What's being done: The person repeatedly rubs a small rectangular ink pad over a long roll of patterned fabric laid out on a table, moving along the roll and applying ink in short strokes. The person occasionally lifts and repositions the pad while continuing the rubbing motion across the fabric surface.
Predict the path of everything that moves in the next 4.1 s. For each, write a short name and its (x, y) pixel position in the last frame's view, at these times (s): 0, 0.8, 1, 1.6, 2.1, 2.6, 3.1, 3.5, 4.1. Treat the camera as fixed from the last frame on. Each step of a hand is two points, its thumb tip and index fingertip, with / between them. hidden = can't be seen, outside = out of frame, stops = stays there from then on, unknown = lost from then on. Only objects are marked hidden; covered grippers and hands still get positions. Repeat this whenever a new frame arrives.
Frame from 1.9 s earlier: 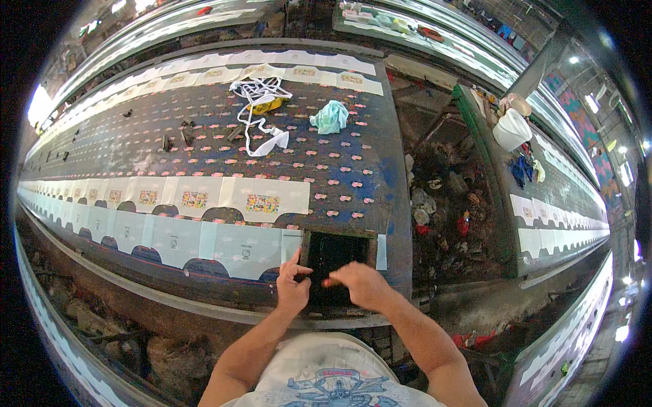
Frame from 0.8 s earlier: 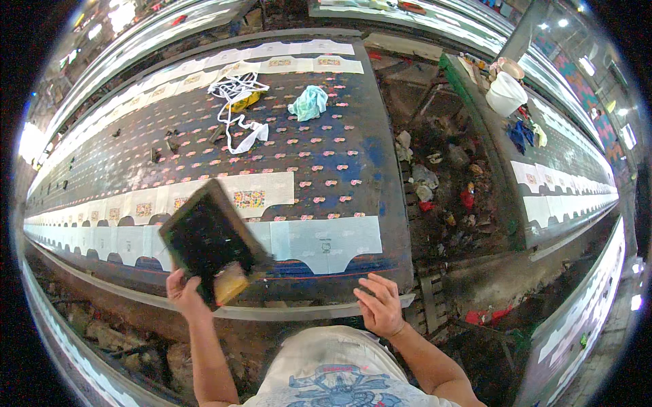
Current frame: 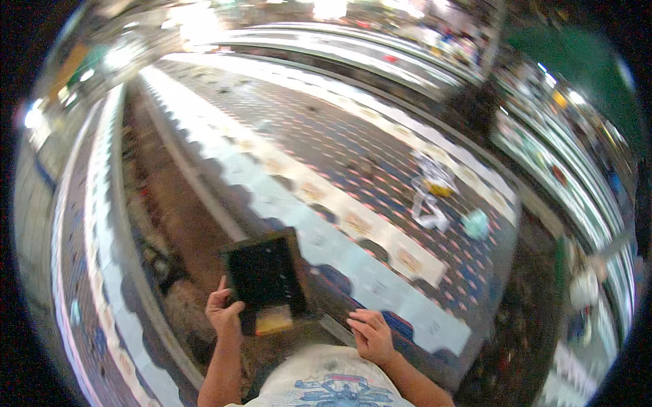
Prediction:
wooden screen-printing frame with black ink: (266, 282) (185, 294) (176, 307) (197, 402) outside outside outside outside outside
small orange-handled squeegee: (273, 321) (209, 315) (202, 321) (217, 392) outside outside outside outside outside
left hand: (242, 305)/(230, 293) (184, 327)/(175, 324) (182, 342)/(173, 339) outside outside outside outside outside outside
right hand: (352, 329)/(349, 320) (212, 273)/(210, 260) (198, 281)/(192, 272) (185, 364)/(178, 366) outside outside outside outside outside

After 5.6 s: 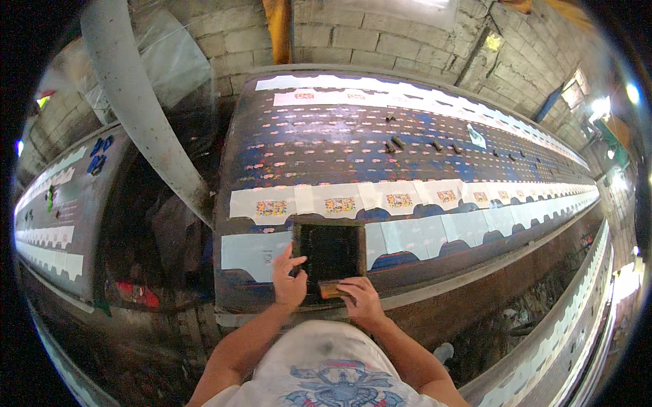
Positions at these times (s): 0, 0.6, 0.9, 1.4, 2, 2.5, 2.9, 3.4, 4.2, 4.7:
wooden screen-printing frame with black ink: (330, 258) (353, 256) (350, 257) (347, 257) (350, 254) (351, 257) (349, 255) (407, 249) (414, 246) (416, 249)
small orange-handled squeegee: (335, 289) (359, 284) (357, 287) (341, 239) (353, 272) (349, 267) (352, 281) (418, 273) (428, 269) (421, 233)
left hand: (300, 272)/(303, 258) (323, 270)/(316, 247) (321, 273)/(316, 253) (322, 269)/(316, 251) (319, 266)/(320, 251) (324, 263)/(322, 251) (321, 270)/(320, 253) (383, 263)/(387, 253) (392, 259)/(393, 260) (394, 261)/(395, 259)
right hand: (343, 297)/(338, 286) (371, 292)/(364, 283) (367, 297)/(352, 288) (350, 245)/(333, 240) (357, 277)/(341, 273) (356, 273)/(340, 264) (360, 289)/(350, 277) (424, 279)/(422, 270) (434, 274)/(424, 267) (426, 240)/(416, 232)

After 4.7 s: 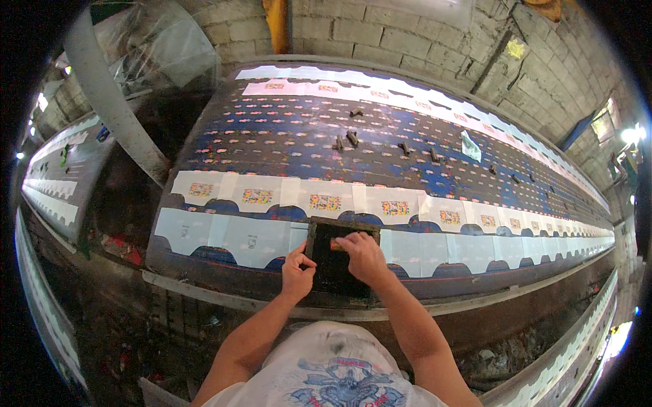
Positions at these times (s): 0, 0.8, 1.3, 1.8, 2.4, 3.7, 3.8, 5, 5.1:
wooden screen-printing frame with black ink: (342, 261) (342, 262) (342, 262) (403, 261) (412, 262) (419, 265) (418, 266) (467, 261) (469, 261)
small orange-handled squeegee: (343, 244) (345, 250) (339, 290) (404, 291) (416, 290) (419, 244) (418, 248) (473, 287) (475, 286)
left hand: (312, 268)/(311, 267) (314, 270)/(317, 257) (312, 270)/(318, 259) (375, 269)/(380, 262) (384, 270)/(388, 265) (395, 270)/(393, 254) (394, 271)/(393, 255) (448, 274)/(454, 265) (448, 273)/(453, 266)
right hand: (351, 254)/(338, 242) (353, 259)/(338, 247) (347, 300)/(337, 283) (412, 302)/(409, 289) (421, 300)/(414, 287) (427, 256)/(416, 243) (427, 259)/(415, 246) (479, 294)/(481, 285) (481, 295)/(482, 286)

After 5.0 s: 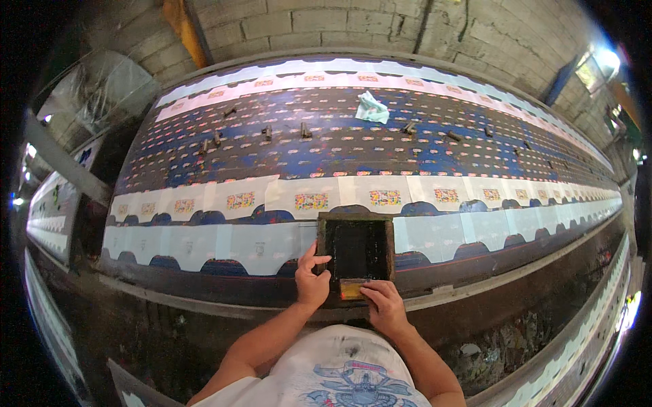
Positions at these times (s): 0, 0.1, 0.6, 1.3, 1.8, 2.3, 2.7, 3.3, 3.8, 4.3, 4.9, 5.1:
wooden screen-printing frame with black ink: (354, 254) (359, 255) (361, 253) (363, 253) (361, 253) (359, 255) (410, 248) (432, 249) (437, 246) stops
small orange-handled squeegee: (354, 290) (358, 289) (360, 288) (361, 277) (359, 233) (359, 285) (415, 278) (442, 275) (443, 273) (438, 232) (440, 233) (439, 241)
left hand: (325, 271)/(329, 260) (327, 271)/(331, 261) (331, 271)/(333, 268) (334, 272)/(334, 271) (333, 272)/(333, 271) (328, 272)/(328, 272) (382, 267)/(384, 267) (407, 265)/(408, 264) (412, 264)/(413, 264) (414, 262)/(410, 240) stops
right hand: (369, 300)/(363, 289) (375, 301)/(367, 290) (371, 297)/(354, 283) (372, 284)/(352, 274) (369, 244)/(351, 233) (369, 296)/(356, 279) (423, 287)/(420, 274) (453, 286)/(449, 274) (454, 279)/(441, 269) (447, 242)/(434, 232) (449, 242)/(435, 232) (446, 251)/(435, 238)

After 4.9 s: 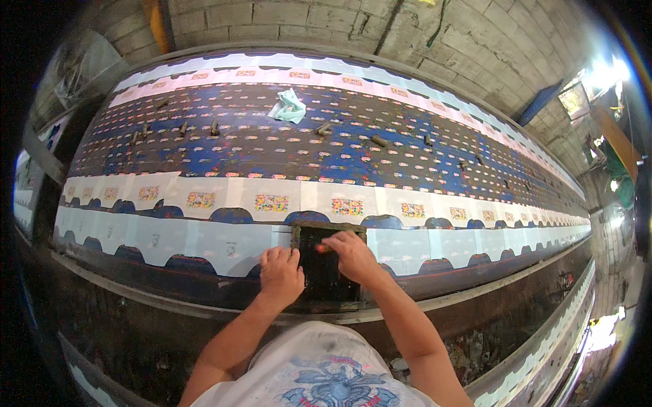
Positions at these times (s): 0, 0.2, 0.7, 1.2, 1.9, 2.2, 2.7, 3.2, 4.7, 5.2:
wooden screen-printing frame with black ink: (329, 265) (327, 265) (327, 262) (396, 259) (398, 259) (404, 258) (404, 256) (403, 261) (446, 256) (452, 253)
small orange-handled squeegee: (329, 247) (326, 256) (324, 292) (399, 289) (406, 287) (409, 269) (405, 278) (403, 245) (459, 278) (462, 266)
left hand: (301, 271)/(297, 251) (299, 274)/(295, 252) (295, 275)/(299, 258) (368, 272)/(373, 263) (372, 270)/(372, 268) (376, 270)/(378, 269) (377, 271)/(379, 271) (377, 273)/(378, 274) (428, 268)/(429, 267) (434, 268)/(435, 267)
right hand: (340, 258)/(323, 246) (335, 268)/(320, 253) (337, 302)/(328, 287) (406, 295)/(405, 287) (413, 294)/(406, 284) (419, 270)/(404, 264) (414, 285)/(401, 275) (412, 257)/(401, 242) (464, 286)/(464, 277) (467, 269)/(458, 264)

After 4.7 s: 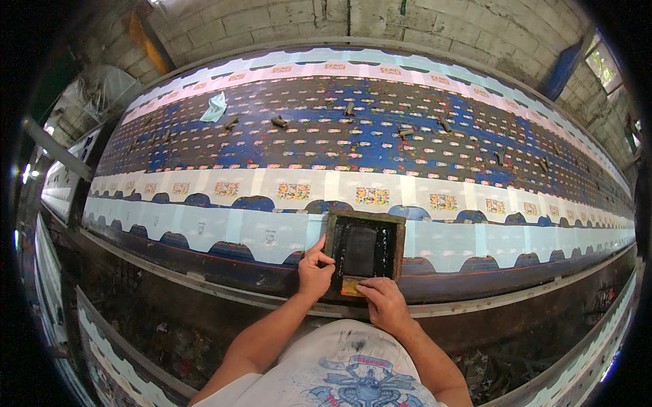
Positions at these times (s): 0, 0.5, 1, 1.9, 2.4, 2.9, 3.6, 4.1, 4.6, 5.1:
wooden screen-printing frame with black ink: (364, 254) (369, 251) (372, 250) (367, 255) (408, 253) (440, 256) (447, 255) stops
small orange-handled squeegee: (356, 287) (368, 272) (364, 273) (359, 287) (408, 288) (444, 289) (450, 280) (451, 242) (453, 263) (446, 274)
left hand: (332, 265)/(330, 264) (339, 266)/(336, 266) (341, 266)/(341, 266) (337, 267)/(336, 268) (377, 267)/(379, 266) (412, 266)/(414, 266) (421, 267)/(422, 251) (425, 267)/(424, 249) (425, 268)/(425, 249) (418, 265)/(420, 245)
right hand: (369, 299)/(360, 287) (378, 277)/(361, 268) (374, 283)/(355, 268) (367, 297)/(353, 280) (415, 297)/(414, 286) (452, 297)/(451, 288) (458, 282)/(448, 274) (458, 251)/(448, 238) (461, 268)/(449, 258) (453, 282)/(443, 269)

